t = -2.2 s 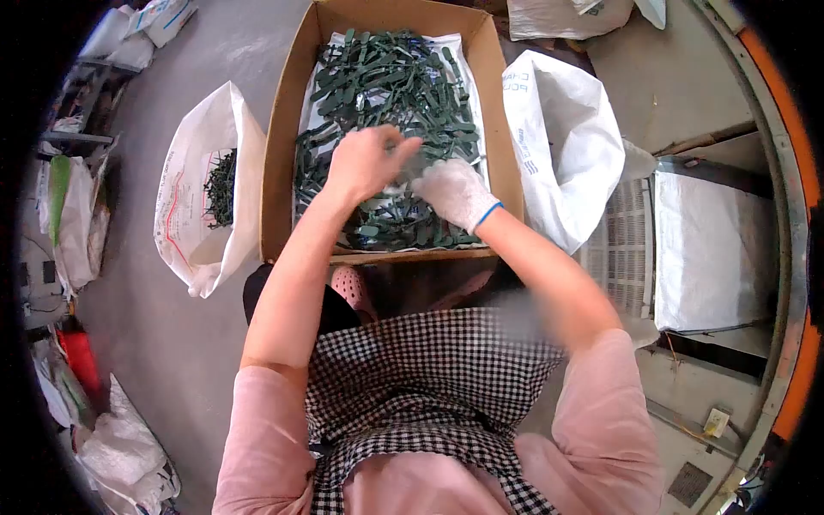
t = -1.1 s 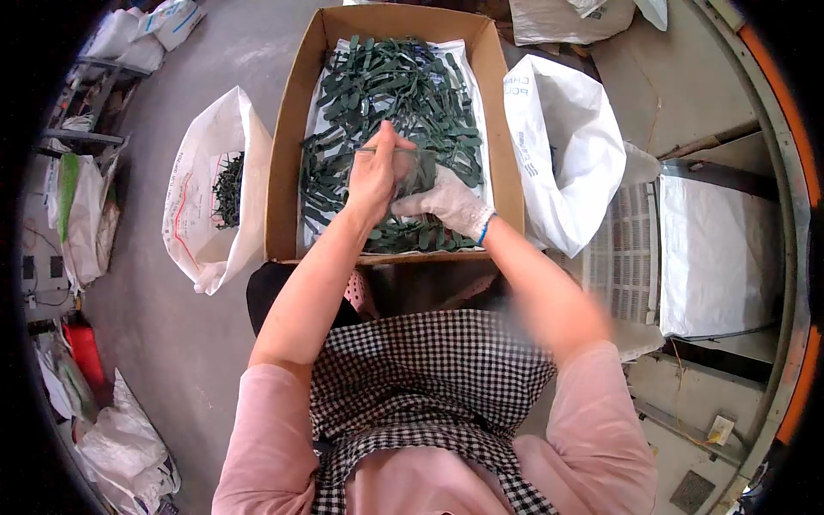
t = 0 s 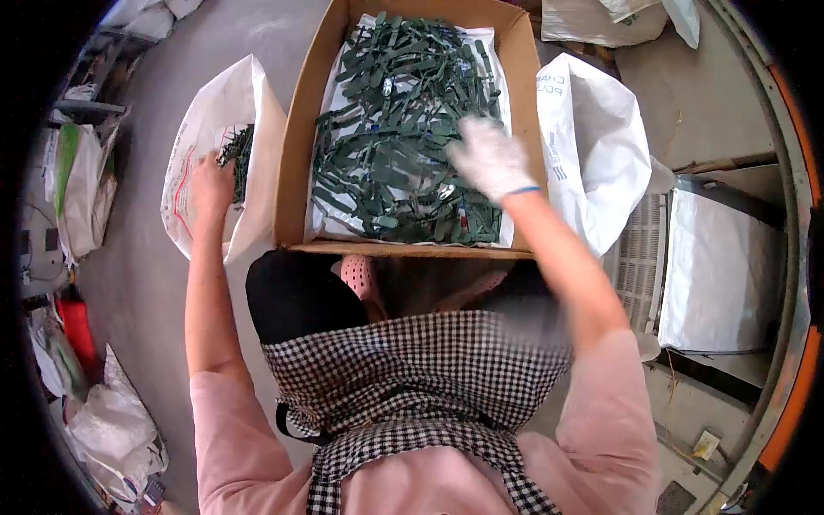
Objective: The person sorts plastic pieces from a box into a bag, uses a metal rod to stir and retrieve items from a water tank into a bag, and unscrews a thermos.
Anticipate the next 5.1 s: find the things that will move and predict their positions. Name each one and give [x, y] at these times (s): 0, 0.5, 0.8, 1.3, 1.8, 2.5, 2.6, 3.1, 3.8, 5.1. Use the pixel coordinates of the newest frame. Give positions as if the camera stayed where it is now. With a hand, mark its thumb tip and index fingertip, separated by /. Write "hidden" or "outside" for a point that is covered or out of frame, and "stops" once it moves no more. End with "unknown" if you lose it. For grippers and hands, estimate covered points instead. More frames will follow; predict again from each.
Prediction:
green plastic sprue with strips: hidden [441, 150] [428, 150] [430, 130] hidden hidden hidden hidden hidden hidden
green plastic sprue with strips: hidden hidden hidden hidden hidden [395, 190] [400, 190] [438, 165] [431, 140] [403, 139]
left hand: [230, 161]/[216, 153] [439, 146]/[422, 133] [421, 127]/[375, 105] [442, 134]/[435, 135] [455, 157]/[450, 153] [390, 119]/[392, 126] [395, 135]/[389, 131] [448, 184]/[442, 170] [428, 151]/[423, 132] [408, 117]/[417, 139]
right hand: [459, 146]/[475, 137] [461, 162]/[452, 155] [468, 156]/[462, 141] [449, 185]/[503, 97] [477, 174]/[488, 155] [403, 204]/[405, 200] [412, 192]/[411, 188] [446, 171]/[443, 164] [447, 147]/[447, 139] [450, 170]/[452, 152]

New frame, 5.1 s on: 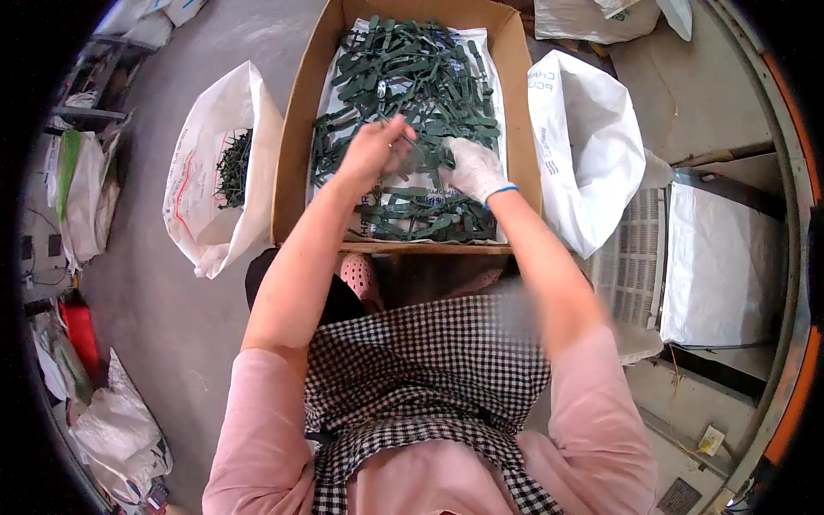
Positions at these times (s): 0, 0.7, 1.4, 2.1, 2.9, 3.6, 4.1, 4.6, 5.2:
bunch of green plastic strips: [440, 157] [423, 151] [452, 148] [459, 152] hidden hidden hidden hidden hidden
left hand: [401, 117]/[410, 138] [426, 140]/[410, 153] [428, 116]/[442, 138] [447, 148]/[452, 145] [420, 223]/[410, 217] [369, 102]/[384, 110] [393, 109]/[397, 132] [393, 115]/[385, 112] [237, 170]/[224, 164]
right hand: [444, 168]/[446, 151] [435, 176]/[436, 143] [435, 177]/[432, 147] [446, 169]/[449, 145] [562, 114]/[600, 107] [440, 123]/[444, 123] [416, 170]/[431, 142] [435, 137]/[447, 128] [473, 136]/[484, 128]

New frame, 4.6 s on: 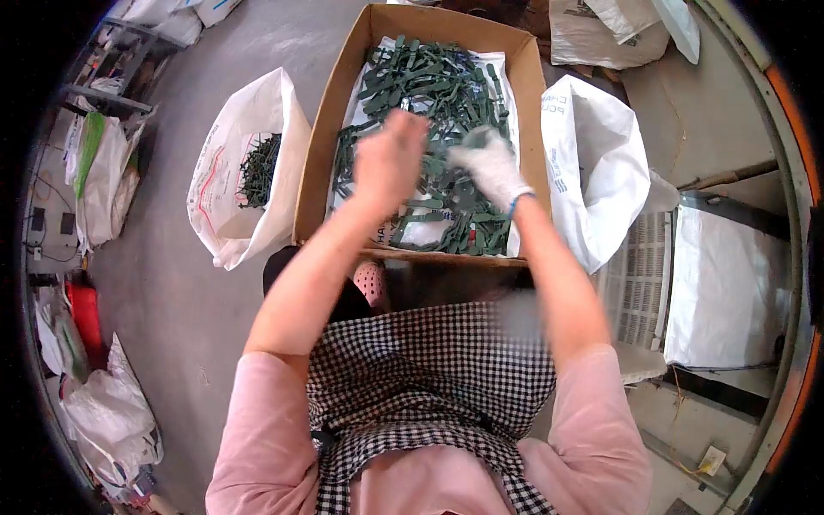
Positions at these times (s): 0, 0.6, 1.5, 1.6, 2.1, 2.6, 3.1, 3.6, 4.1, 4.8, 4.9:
green plastic sprue with strips: hidden hidden [446, 166] [435, 166] [331, 119] hidden hidden hidden hidden hidden hidden
green plastic sprue with strips: hidden hidden hidden hidden [391, 168] [438, 143] [444, 168] [446, 160] hidden hidden hidden
green plastic sprue with strips: hidden hidden hidden hidden hidden hidden hidden hidden [444, 186] [456, 160] [456, 153]
left hand: [419, 127]/[412, 124] [263, 171]/[250, 163] [433, 120]/[443, 143] [437, 138]/[425, 163] [344, 107]/[355, 110] [438, 159]/[444, 141] [429, 133]/[436, 160] [435, 134]/[434, 147] [409, 200]/[405, 198] [439, 127]/[451, 143] [441, 121]/[452, 139]
right hand: [455, 151]/[466, 144] [490, 154]/[500, 146] [424, 204]/[428, 165] [438, 183]/[449, 167] [407, 164]/[410, 167] [455, 168]/[458, 172] [435, 198]/[447, 131] [440, 186]/[449, 160] [476, 226]/[479, 200] [440, 198]/[446, 121] [442, 189]/[455, 116]

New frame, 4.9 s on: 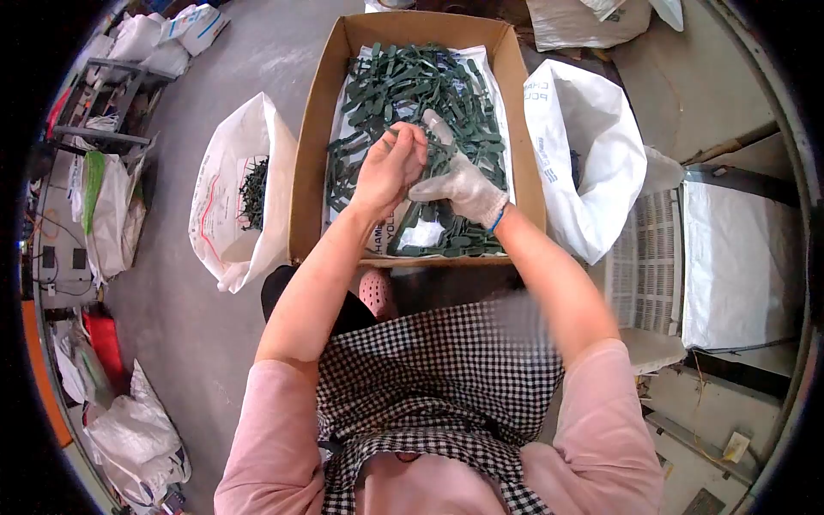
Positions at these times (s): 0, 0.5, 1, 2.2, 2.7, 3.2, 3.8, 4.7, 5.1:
green plastic sprue with strips: [427, 157] [378, 157] hidden hidden hidden hidden hidden hidden hidden
green plastic sprue with strips: hidden hidden hidden [431, 173] [411, 153] [418, 169] [399, 156] [393, 153] hidden
left hand: [407, 127]/[421, 143] [372, 161]/[366, 159] [292, 170]/[290, 159] [372, 143]/[375, 146] [414, 169]/[410, 170] [399, 131]/[408, 154] [379, 127]/[404, 136] [380, 129]/[396, 140] [273, 175]/[267, 164]
right hand: [416, 196]/[425, 118] [466, 207]/[469, 184] [415, 161]/[416, 160] [437, 185]/[447, 176] [404, 160]/[412, 129] [416, 210]/[415, 189] [391, 183]/[389, 159] [412, 185]/[408, 170] [444, 238]/[437, 212]

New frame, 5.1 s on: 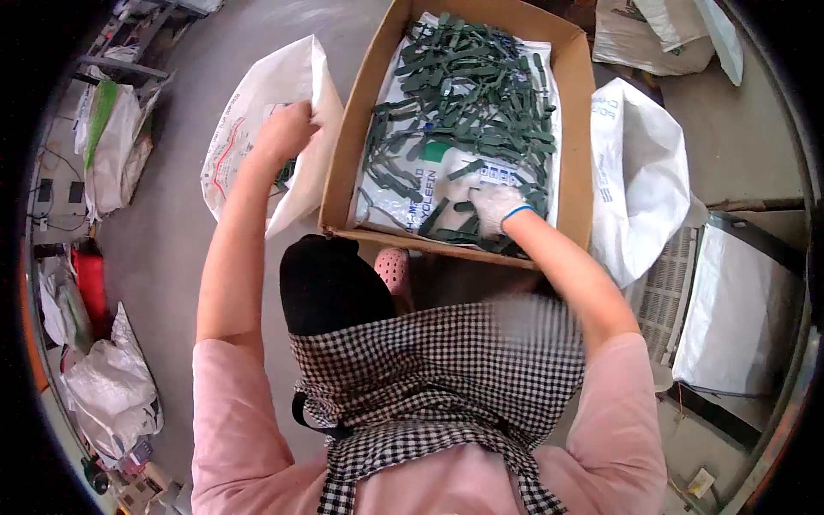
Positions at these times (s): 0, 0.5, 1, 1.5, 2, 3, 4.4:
green plastic sprue with strips: hidden [402, 160] [483, 150] [481, 169] [477, 167] hidden hidden
left hand: [316, 127]/[310, 114] [343, 117]/[340, 103] [477, 127]/[436, 108] [482, 142]/[475, 140] [471, 129]/[480, 140] [475, 150]/[473, 148] [291, 116]/[282, 111]
right hand: [484, 230]/[480, 201] [427, 174]/[426, 172] [508, 176]/[510, 166] [478, 213]/[505, 151] [482, 193]/[498, 147] [509, 195]/[513, 173] [458, 173]/[453, 150]

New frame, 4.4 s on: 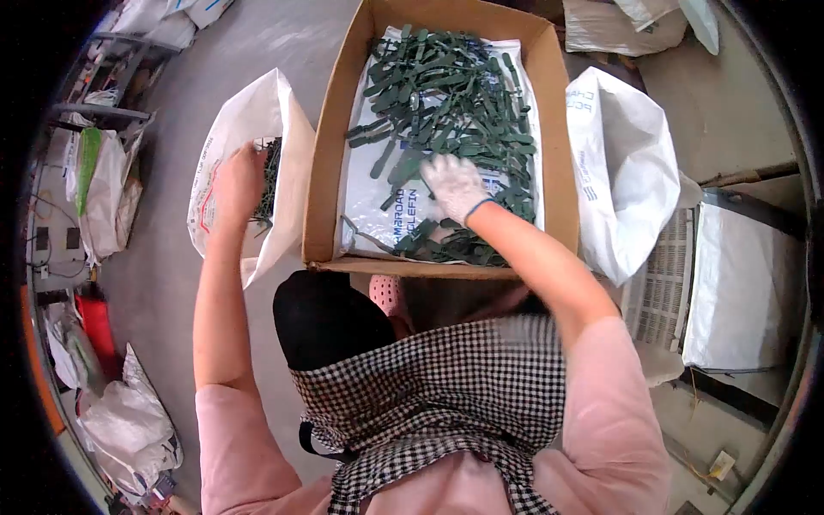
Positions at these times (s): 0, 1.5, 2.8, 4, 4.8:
green plastic sprue with strips: hidden [505, 150] [466, 190] [467, 180] hidden
left hand: [261, 157]/[253, 153] [432, 139]/[426, 149] [445, 143]/[458, 167] [453, 166]/[451, 178] [258, 191]/[247, 174]
right hand: [436, 191]/[428, 168] [500, 172]/[519, 146] [458, 223]/[452, 174] [481, 207]/[485, 159] [449, 162]/[454, 150]

